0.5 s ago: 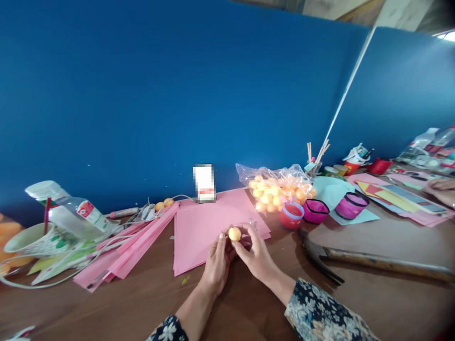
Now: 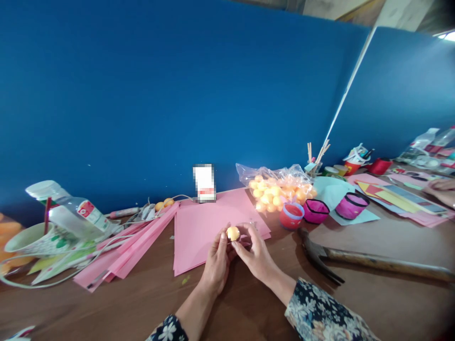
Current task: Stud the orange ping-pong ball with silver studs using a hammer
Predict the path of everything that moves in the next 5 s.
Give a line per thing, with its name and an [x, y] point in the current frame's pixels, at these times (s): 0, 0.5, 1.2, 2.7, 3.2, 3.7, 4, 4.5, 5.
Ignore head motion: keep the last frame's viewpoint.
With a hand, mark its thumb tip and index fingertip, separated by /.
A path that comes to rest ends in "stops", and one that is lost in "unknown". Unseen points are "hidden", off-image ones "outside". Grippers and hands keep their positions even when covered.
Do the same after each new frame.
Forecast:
left hand: [225, 234]/[229, 222] [228, 235]/[234, 227] [227, 235]/[235, 227] [229, 236]/[233, 225] [229, 236]/[234, 228] [228, 236]/[232, 229] [226, 234]/[232, 224] [227, 236]/[230, 228] [226, 235]/[232, 231]

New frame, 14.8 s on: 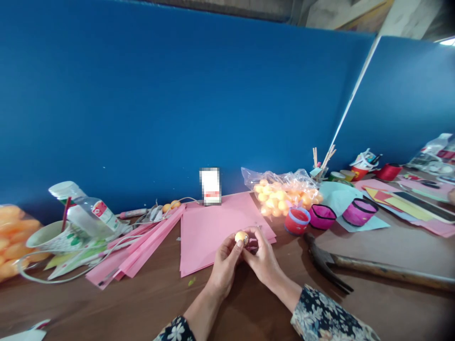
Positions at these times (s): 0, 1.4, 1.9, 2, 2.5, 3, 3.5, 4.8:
left hand: [240, 241]/[245, 233] [232, 238]/[231, 225] [235, 239]/[233, 225] [236, 240]/[234, 226] [233, 238]/[236, 229] stops
right hand: [242, 247]/[244, 233] [246, 241]/[241, 231] [246, 239]/[242, 230] [246, 238]/[242, 230] [246, 239]/[242, 229] [246, 239]/[243, 228] [250, 238]/[242, 230] [250, 236]/[245, 236]

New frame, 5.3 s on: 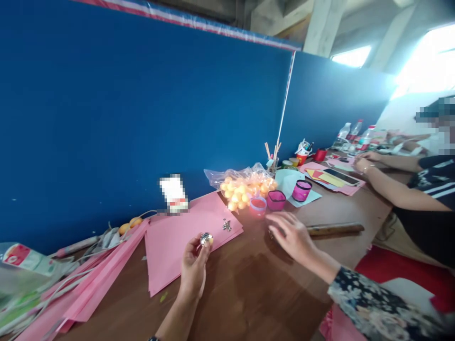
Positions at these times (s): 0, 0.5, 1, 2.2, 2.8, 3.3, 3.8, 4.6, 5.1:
claw hammer with wooden handle: [317, 230] [318, 231] [337, 248] [265, 291] [260, 287] [258, 283] [261, 283] [258, 287] [260, 287]
right hand: [275, 225]/[267, 217] [311, 237]/[292, 228] [308, 246]/[297, 241] [238, 255]/[238, 261] [236, 253]/[236, 258] [236, 251]/[233, 248] [238, 251]/[234, 245] [235, 258]/[235, 264] [237, 256]/[237, 261]

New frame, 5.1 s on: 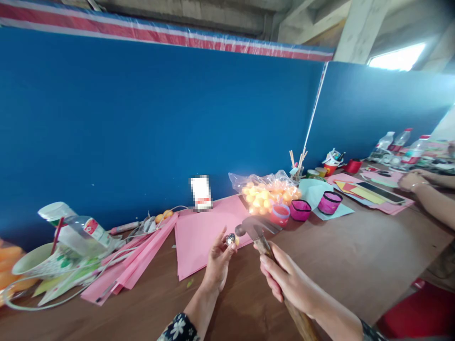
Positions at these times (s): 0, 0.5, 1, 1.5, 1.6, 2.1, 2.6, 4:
left hand: [234, 245]/[228, 230] [235, 245]/[229, 229] [237, 246]/[232, 230] [236, 245]/[234, 241] [235, 245]/[233, 239] [235, 245]/[235, 235] [234, 243]/[230, 236] [227, 240]/[230, 238]

